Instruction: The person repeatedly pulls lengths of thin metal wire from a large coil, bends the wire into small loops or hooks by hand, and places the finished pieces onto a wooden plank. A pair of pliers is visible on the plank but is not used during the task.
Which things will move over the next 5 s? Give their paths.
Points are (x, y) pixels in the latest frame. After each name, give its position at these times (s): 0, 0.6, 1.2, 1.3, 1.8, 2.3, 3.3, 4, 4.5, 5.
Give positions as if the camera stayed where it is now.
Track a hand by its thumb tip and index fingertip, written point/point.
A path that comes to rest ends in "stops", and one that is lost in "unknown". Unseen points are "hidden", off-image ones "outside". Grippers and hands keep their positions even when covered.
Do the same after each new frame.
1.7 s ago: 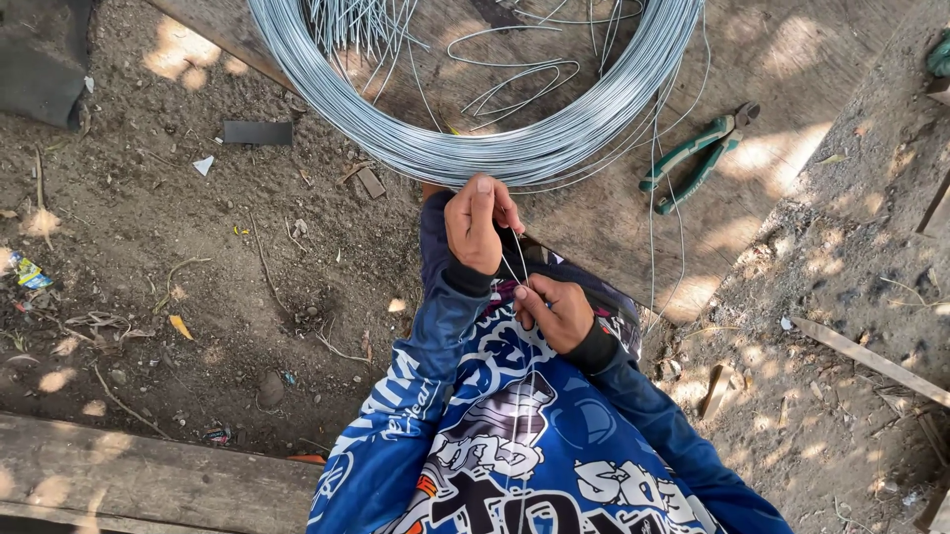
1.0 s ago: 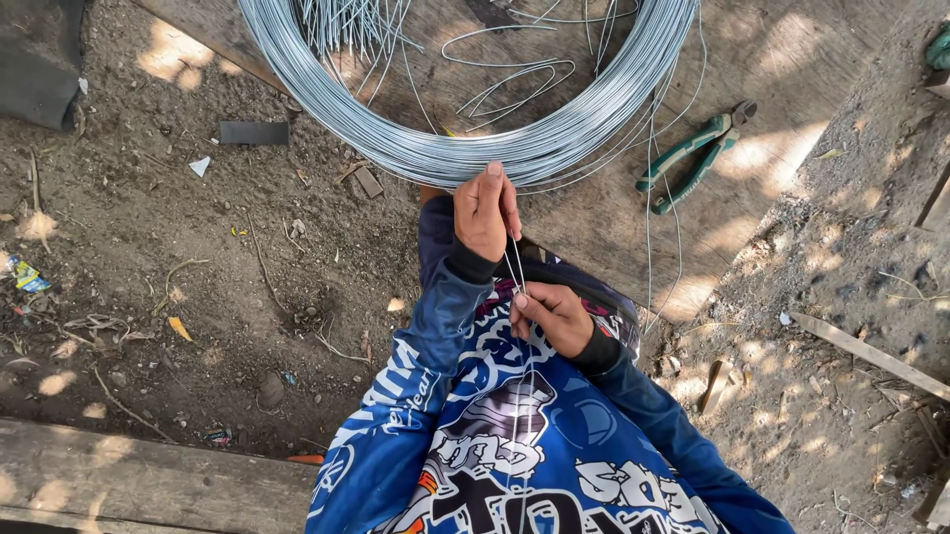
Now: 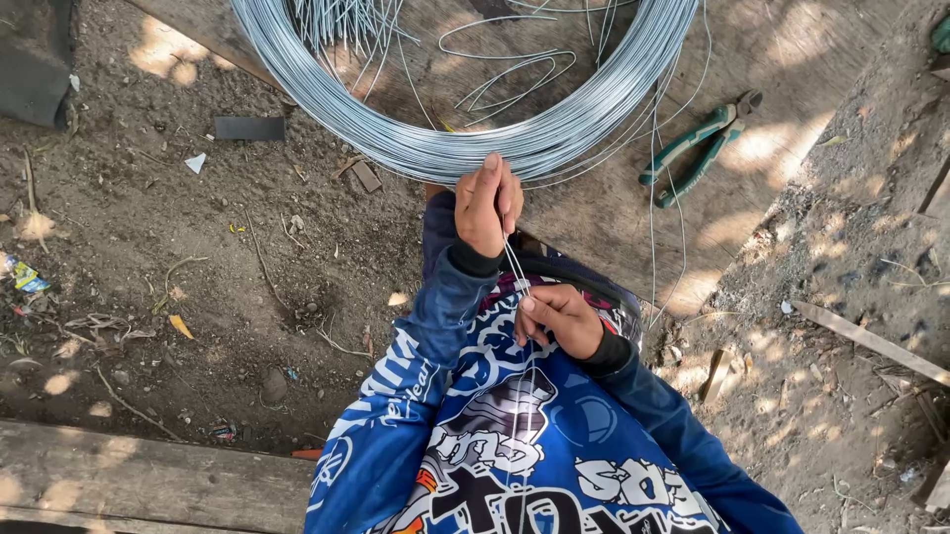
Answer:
hairpin-bent wire piece: (509, 249) (515, 238) (509, 247) (510, 245) (522, 232) (522, 235) (526, 229) (513, 233) (533, 229) (412, 44)
left hand: (491, 153)/(508, 207) (478, 147)/(517, 192) (472, 156)/(503, 209) (472, 156)/(507, 206) (519, 180)/(530, 232) (516, 184)/(529, 237) (531, 188)/(538, 241) (511, 193)/(524, 233) (544, 191)/(545, 231) (431, 71)/(425, 86)
right hand: (522, 297)/(529, 333) (527, 294)/(529, 327) (524, 306)/(536, 343) (526, 301)/(536, 340) (536, 283)/(533, 313) (533, 280)/(524, 304) (536, 272)/(530, 284) (537, 266)/(533, 277) (558, 259)/(546, 272) (571, 237)/(562, 233)

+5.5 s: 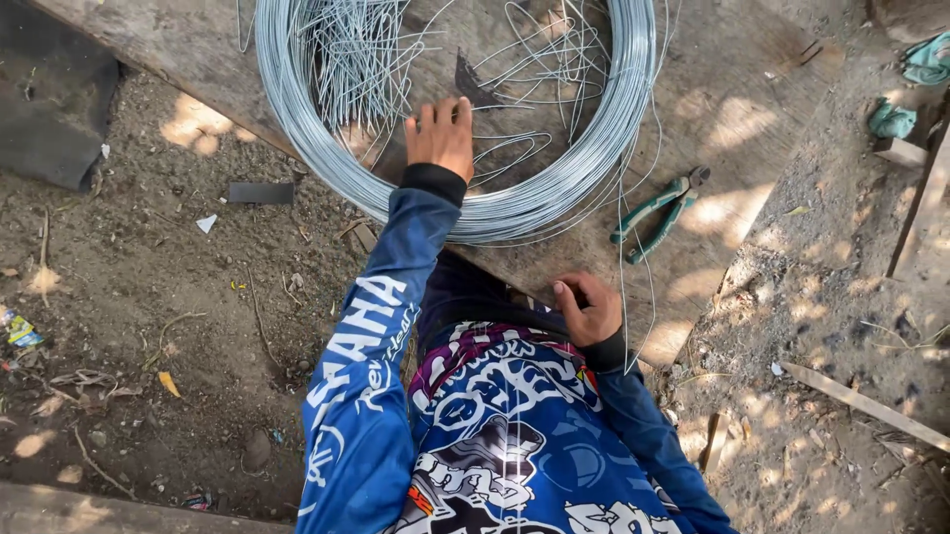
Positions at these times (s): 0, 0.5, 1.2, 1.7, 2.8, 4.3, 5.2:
hairpin-bent wire piece: (478, 113) (471, 131) (539, 281) (529, 286) (531, 298) (532, 307) (529, 307)
left hand: (458, 148)/(464, 101) (472, 141)/(470, 132) (543, 254)/(550, 260) (519, 228)/(540, 266) (534, 224)/(542, 277) (518, 240)/(538, 292) (520, 237)/(537, 291)
right hand: (559, 283)/(554, 286) (566, 282)/(558, 280) (531, 309)/(546, 283) (537, 330)/(525, 327) (525, 344)/(525, 380) (528, 348)/(533, 386) (532, 349)/(542, 391)

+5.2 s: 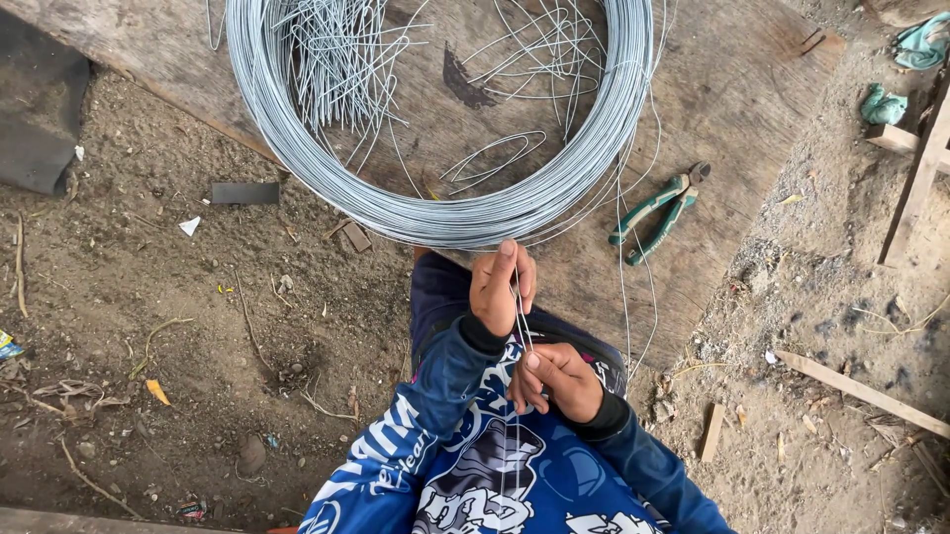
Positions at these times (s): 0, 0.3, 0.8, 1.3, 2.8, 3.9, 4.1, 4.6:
U-shaped wire loop: (494, 157) (494, 157) (494, 157) (494, 157) (504, 160) (545, 258) (557, 265) (565, 295)
U-shaped wire loop: (497, 163) (497, 163) (497, 163) (497, 163) (507, 164) (548, 258) (560, 265) (566, 295)
left hand: (509, 240)/(529, 294) (494, 238)/(525, 283) (486, 235)/(508, 287) (524, 247)/(530, 261) (504, 176)/(490, 156) (540, 279)/(544, 280) (554, 297)/(551, 299) (575, 309)/(567, 309)
right hand: (526, 354)/(537, 396) (525, 357)/(537, 396) (520, 365)/(532, 403) (525, 342)/(529, 381) (550, 311)/(545, 315) (544, 312)/(540, 294) (576, 297)/(571, 264) (596, 308)/(577, 269)

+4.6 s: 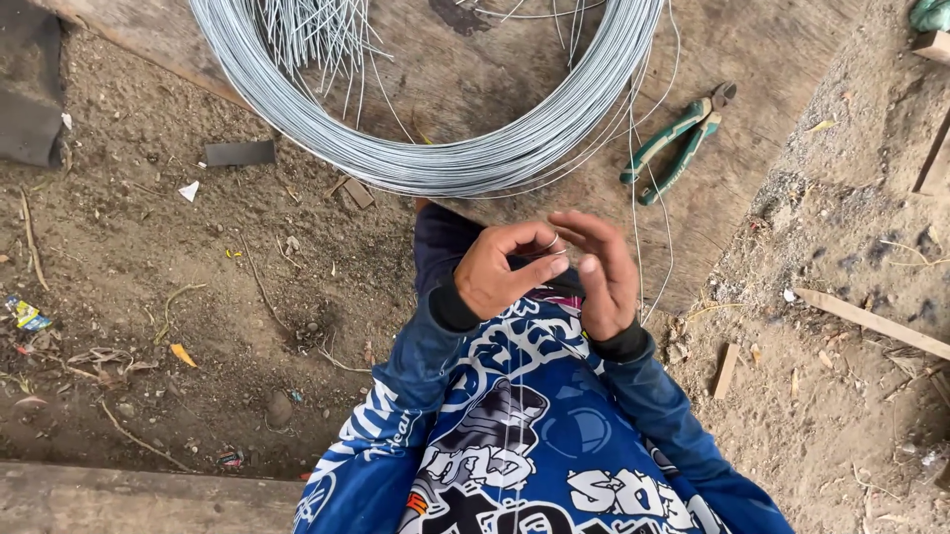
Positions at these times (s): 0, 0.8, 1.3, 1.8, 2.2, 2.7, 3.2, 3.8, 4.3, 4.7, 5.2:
U-shaped wire loop: (555, 246) (530, 251) (525, 263) (523, 266) (523, 264) (523, 263) (526, 269) (537, 262) (535, 253) (538, 246) (532, 245)
U-shaped wire loop: (555, 246) (532, 252) (526, 263) (525, 266) (524, 264) (525, 263) (527, 270) (538, 262) (537, 253) (539, 246) (533, 246)
left hand: (569, 259)/(560, 259) (518, 205)/(524, 221) (516, 201)/(533, 234) (513, 195)/(523, 237) (515, 194)/(514, 234) (514, 202)/(547, 251) (522, 208)/(535, 271) (538, 198)/(556, 240) (538, 203)/(558, 216) (531, 194)/(552, 204) (535, 188)/(553, 203)
right hand: (590, 256)/(570, 215) (538, 266)/(507, 280) (542, 268)/(516, 312) (536, 280)/(506, 314) (539, 277)/(528, 318) (543, 285)/(534, 325) (541, 295)/(540, 333) (545, 284)/(540, 325) (539, 269)/(535, 263) (551, 258)/(538, 253) (534, 267)/(522, 255)

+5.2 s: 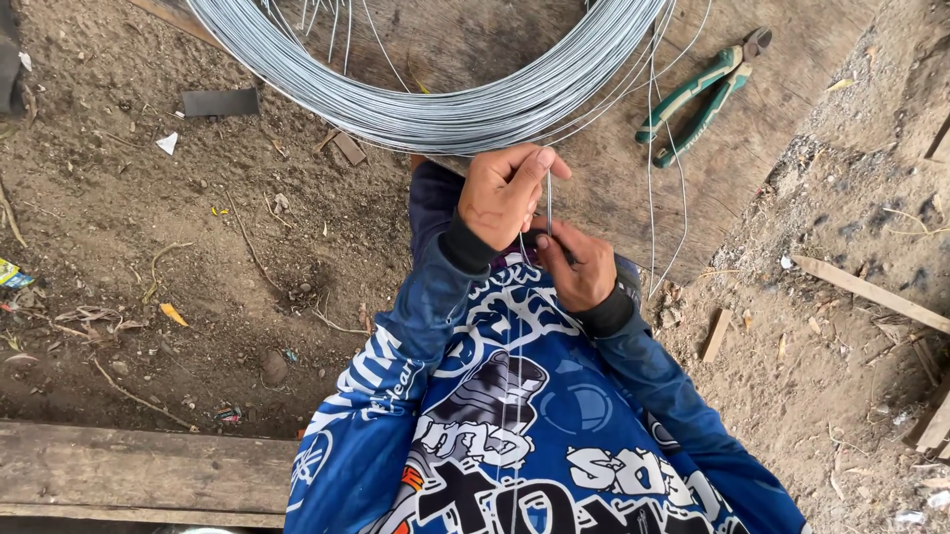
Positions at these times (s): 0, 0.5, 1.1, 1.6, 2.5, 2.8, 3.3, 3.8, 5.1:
U-shaped wire loop: (540, 215) (539, 213) (538, 232) (546, 236) (524, 234) (529, 234) (520, 228) (526, 223) (550, 190)
U-shaped wire loop: (542, 215) (540, 213) (540, 232) (548, 236) (526, 234) (531, 234) (522, 228) (528, 223) (550, 193)
left hand: (546, 152)/(565, 169) (537, 152)/(559, 161) (528, 154)/(557, 168) (545, 163)/(567, 188) (497, 135)/(503, 194) (510, 141)/(510, 200) (545, 146)/(525, 203) (534, 137)/(557, 183) (539, 165)/(538, 155)
right hand: (541, 238)/(528, 224) (545, 229)/(537, 220) (557, 235)/(512, 256) (539, 254)/(519, 272) (551, 243)/(543, 270) (550, 240)/(534, 260) (533, 255)/(526, 274) (540, 251)/(515, 256) (565, 230)/(551, 221)

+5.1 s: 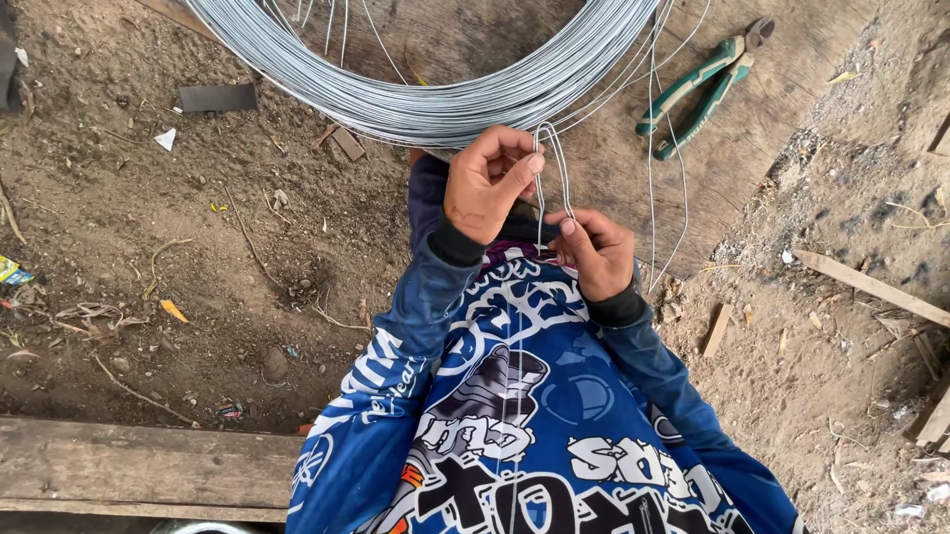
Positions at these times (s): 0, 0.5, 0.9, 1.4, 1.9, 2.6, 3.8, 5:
U-shaped wire loop: (552, 185) (528, 174) (437, 146) (476, 183) (557, 228) (570, 252) (572, 226) (530, 191)
U-shaped wire loop: (552, 188) (536, 207) (518, 222) outside hidden hidden hidden hidden
left hand: (541, 160)/(540, 150) (501, 126)/(502, 119) (366, 102)/(360, 92) (420, 128)/(420, 119) (546, 179)/(554, 174) (578, 195)/(554, 227) (584, 208)/(591, 214) (525, 144)/(535, 153)
right hand: (566, 225)/(552, 217) (556, 236)/(542, 232) (544, 241)/(529, 244) (556, 185)/(510, 178) (577, 213)/(525, 243) (585, 228)/(543, 263) (567, 227)/(564, 225) (554, 239)/(528, 239)

